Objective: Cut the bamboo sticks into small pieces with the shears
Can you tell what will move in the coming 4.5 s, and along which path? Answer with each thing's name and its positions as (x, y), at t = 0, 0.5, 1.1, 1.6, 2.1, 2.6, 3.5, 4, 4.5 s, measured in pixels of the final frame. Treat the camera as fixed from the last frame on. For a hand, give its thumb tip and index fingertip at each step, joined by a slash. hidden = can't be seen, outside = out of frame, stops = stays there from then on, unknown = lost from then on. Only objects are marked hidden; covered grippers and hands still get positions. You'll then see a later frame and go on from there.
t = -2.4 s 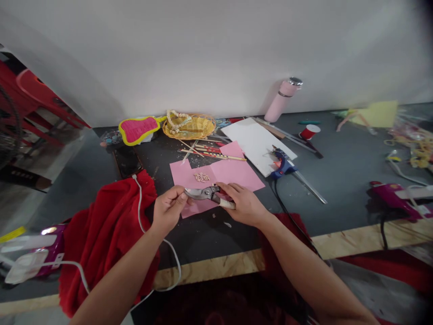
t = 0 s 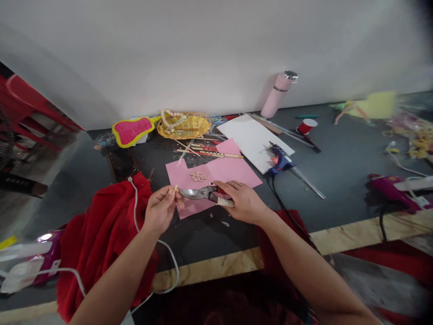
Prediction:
pruning shears with red and white handles: (207, 193) (216, 179) (225, 175) (226, 176) (228, 173) (228, 170) (218, 166) (215, 164) (209, 173)
short bamboo stick piece: (176, 188) (181, 188) (181, 187) (183, 191) (182, 187) (183, 192) (184, 174) (182, 170) (179, 168)
left hand: (176, 190)/(180, 198) (181, 191)/(184, 192) (182, 191)/(184, 194) (184, 191)/(186, 195) (183, 190)/(185, 194) (183, 194)/(186, 199) (185, 180)/(188, 181) (182, 173)/(184, 171) (178, 171)/(182, 174)
right hand: (221, 202)/(215, 183) (223, 191)/(223, 172) (224, 187)/(225, 181) (223, 186)/(223, 183) (224, 183)/(225, 183) (225, 184)/(226, 182) (217, 182)/(216, 177) (214, 181)/(214, 176) (218, 188)/(208, 175)

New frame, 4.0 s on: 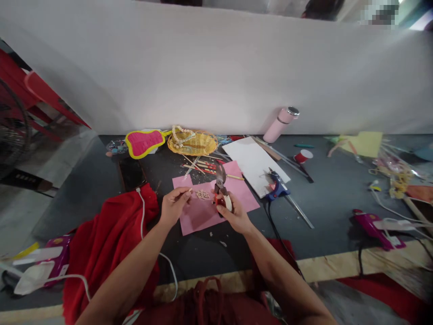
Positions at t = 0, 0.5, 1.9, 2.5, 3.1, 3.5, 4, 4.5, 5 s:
pruning shears with red and white handles: (221, 189) (214, 195) (208, 197) (209, 197) (211, 202) stops
short bamboo stick piece: (190, 190) (189, 190) (189, 193) (189, 193) (193, 199) stops
left hand: (190, 193)/(192, 191) (189, 194)/(191, 196) (192, 196)/(195, 200) (192, 196)/(195, 200) (194, 202)/(195, 205) (195, 204)/(196, 209) (196, 203)/(197, 205) (195, 205)/(197, 208) (195, 204)/(196, 210)
right hand: (219, 205)/(218, 199) (220, 210)/(213, 197) (219, 209)/(212, 201) (218, 209)/(211, 200) (217, 211)/(215, 191) (219, 211)/(213, 195) (222, 214)/(215, 192) (218, 214)/(212, 195) (219, 214)/(212, 194)

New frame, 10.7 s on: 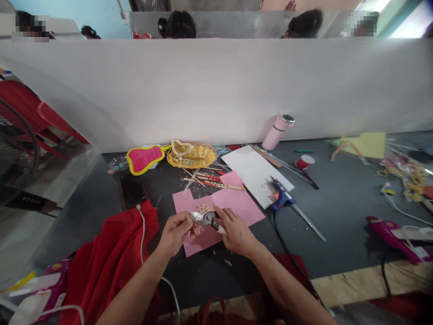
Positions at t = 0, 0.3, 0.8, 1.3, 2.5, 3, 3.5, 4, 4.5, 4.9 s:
pruning shears with red and white handles: (210, 218) (219, 204) (226, 203) (234, 205) stops
short bamboo stick piece: (190, 215) (183, 207) (205, 220) (212, 225) (212, 228) (211, 227) (212, 227) (214, 227) (212, 225) (197, 210)
left hand: (192, 219)/(193, 227) (182, 209)/(184, 214) (202, 224)/(205, 221) (206, 229)/(212, 228) (211, 232)/(212, 237) (208, 230)/(211, 239) (210, 232)/(211, 242) (215, 233)/(212, 239) (212, 230)/(211, 230) (195, 215)/(196, 214)
right hand: (224, 231)/(213, 206) (228, 215)/(226, 194) (228, 210)/(227, 200) (213, 228)/(214, 240) (215, 228)/(212, 233) (214, 227)/(211, 232) (215, 223)/(215, 231) (219, 220)/(217, 229) (218, 221)/(215, 225) (225, 216)/(220, 209)

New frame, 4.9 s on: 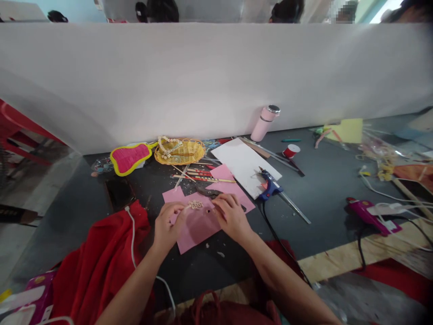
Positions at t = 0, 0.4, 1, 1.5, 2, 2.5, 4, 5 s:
pruning shears with red and white handles: (216, 195) (217, 196) (220, 191) (202, 208) (202, 210) (201, 214) (200, 213) (204, 213)
short bamboo stick piece: (187, 207) (180, 203) (181, 204) (178, 203) (188, 196) (191, 199) (188, 199) (183, 212)
left hand: (185, 212)/(186, 211) (177, 207)/(179, 205) (178, 209)/(180, 207) (175, 207)/(178, 203) (183, 198)/(185, 198) (187, 201)/(188, 203) (188, 203)/(190, 204) (186, 217)/(192, 214)
right hand: (215, 210)/(211, 203) (218, 206)/(221, 203) (225, 200)/(222, 197) (211, 219)/(206, 211) (208, 228)/(203, 215) (207, 230)/(204, 227) (205, 232)/(201, 216) (212, 224)/(206, 200)

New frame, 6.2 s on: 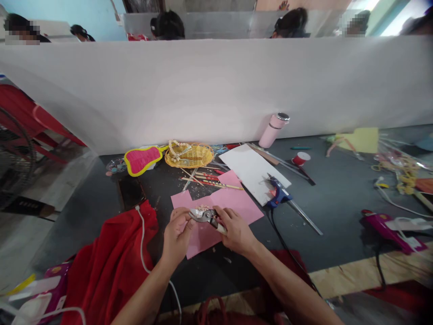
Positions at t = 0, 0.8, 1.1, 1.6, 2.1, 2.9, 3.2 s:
left hand: (193, 219)/(199, 219) (194, 219)/(198, 225) (194, 218)/(199, 219) (194, 219)/(198, 219) (194, 219)/(199, 218) (194, 219)/(195, 228) (193, 218)/(195, 216)

